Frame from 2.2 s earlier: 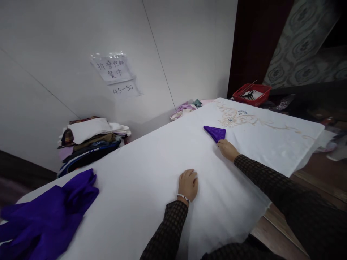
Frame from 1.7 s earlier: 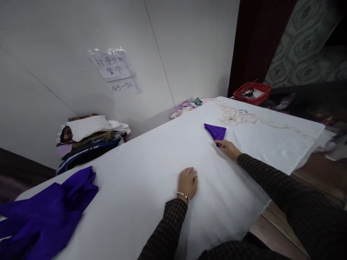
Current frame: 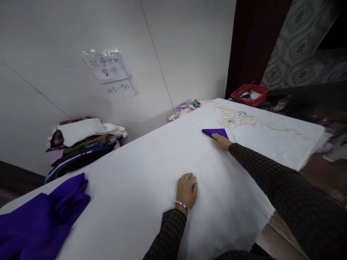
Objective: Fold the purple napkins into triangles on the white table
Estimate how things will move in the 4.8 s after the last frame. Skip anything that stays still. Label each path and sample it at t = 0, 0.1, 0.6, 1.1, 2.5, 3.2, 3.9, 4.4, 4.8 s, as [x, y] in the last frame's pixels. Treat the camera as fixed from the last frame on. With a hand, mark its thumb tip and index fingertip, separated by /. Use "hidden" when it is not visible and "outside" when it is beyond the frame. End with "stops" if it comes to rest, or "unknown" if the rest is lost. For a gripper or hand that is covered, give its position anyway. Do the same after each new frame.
purple napkin: hidden hidden hidden hidden hidden hidden [42, 231] [41, 227] [158, 197]
left hand: [194, 184]/[197, 179] [194, 184]/[197, 179] [194, 184]/[197, 179] [194, 184]/[197, 179] [195, 247]/[201, 232] outside [51, 245]/[49, 245] [65, 224]/[66, 224] [180, 229]/[179, 228]
right hand: [213, 140]/[210, 135] [211, 139]/[210, 134] [206, 141]/[209, 134] [203, 139]/[205, 133] [220, 170]/[218, 163] [167, 255]/[160, 234] [187, 219]/[176, 210] [186, 220]/[176, 211] [180, 213]/[176, 195]

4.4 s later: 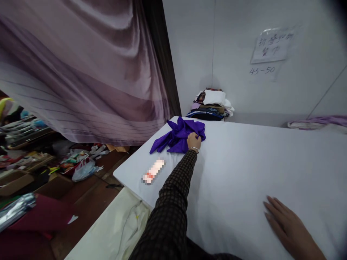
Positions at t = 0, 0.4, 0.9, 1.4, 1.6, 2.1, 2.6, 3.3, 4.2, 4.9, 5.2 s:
purple napkin: [194, 131] [257, 177] [264, 182] [265, 184] [266, 187] [270, 191] [276, 193] [279, 190] [245, 187] [254, 207] [283, 214]
left hand: [199, 138]/[199, 138] [266, 218]/[265, 216] [277, 227]/[273, 224] [264, 211]/[267, 209] [254, 199]/[254, 192] [247, 192]/[246, 182] [243, 183]/[241, 176] [235, 172]/[233, 168] [205, 166]/[202, 167] [219, 183]/[216, 176] [243, 215]/[241, 200]
right hand: [267, 219]/[261, 202] [280, 211]/[280, 195] [291, 207]/[307, 193] [287, 209]/[305, 193] [290, 212]/[308, 194] [309, 213]/[320, 193] unknown

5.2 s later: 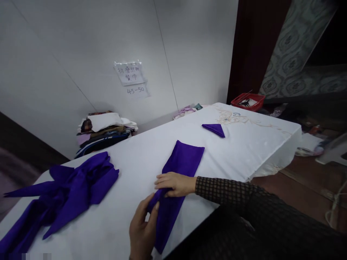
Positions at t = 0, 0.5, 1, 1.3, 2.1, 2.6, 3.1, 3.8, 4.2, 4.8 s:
purple napkin: [176, 177] [169, 191] [172, 189] [173, 188] [173, 182] [159, 155] [162, 143] [177, 178] stops
left hand: [157, 205]/[154, 196] [148, 202]/[148, 196] [151, 201]/[150, 195] [151, 201]/[152, 201] [135, 207]/[134, 208] [99, 138]/[104, 144] [96, 188]/[91, 187] [147, 241]/[146, 241] [165, 189]/[160, 180] [142, 187]/[133, 184]
right hand: [165, 198]/[155, 190] [169, 183]/[166, 182] [168, 183]/[163, 185] [168, 183]/[161, 183] [191, 169]/[186, 171] [186, 118]/[186, 118] [214, 124]/[208, 121] [230, 178]/[217, 178] [180, 183]/[175, 173] [190, 158]/[189, 150]

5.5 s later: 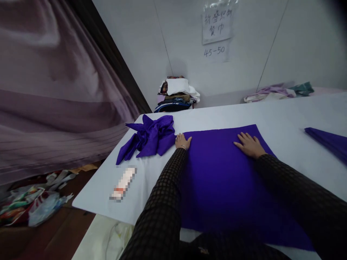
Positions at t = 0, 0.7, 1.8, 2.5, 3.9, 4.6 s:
purple napkin: [225, 177] [223, 176] [227, 175] [227, 175] [232, 175] [228, 174]
left hand: [191, 137]/[184, 134] [199, 145]/[195, 138] [183, 198]/[184, 186] [174, 208]/[182, 202] [175, 217]/[186, 203] [182, 200]/[184, 203]
right hand: [235, 142]/[237, 135] [234, 142]/[236, 134] [305, 216]/[297, 196] [331, 236]/[306, 218] [317, 225]/[307, 212] [312, 214]/[300, 204]

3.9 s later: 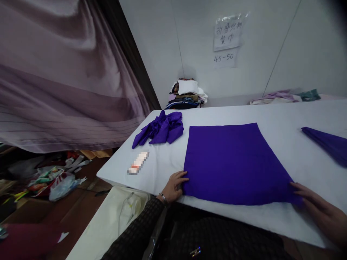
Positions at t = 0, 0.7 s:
left hand: [179, 190]/[189, 180] [186, 177]/[188, 180]
right hand: [300, 203]/[293, 193] [294, 189]/[286, 184]

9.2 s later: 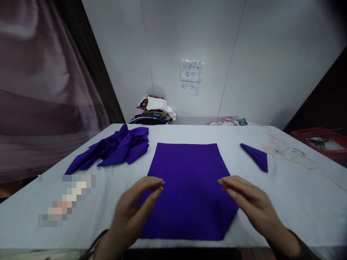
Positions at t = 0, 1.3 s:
right hand: [235, 196]/[224, 185] [240, 200]/[238, 190]

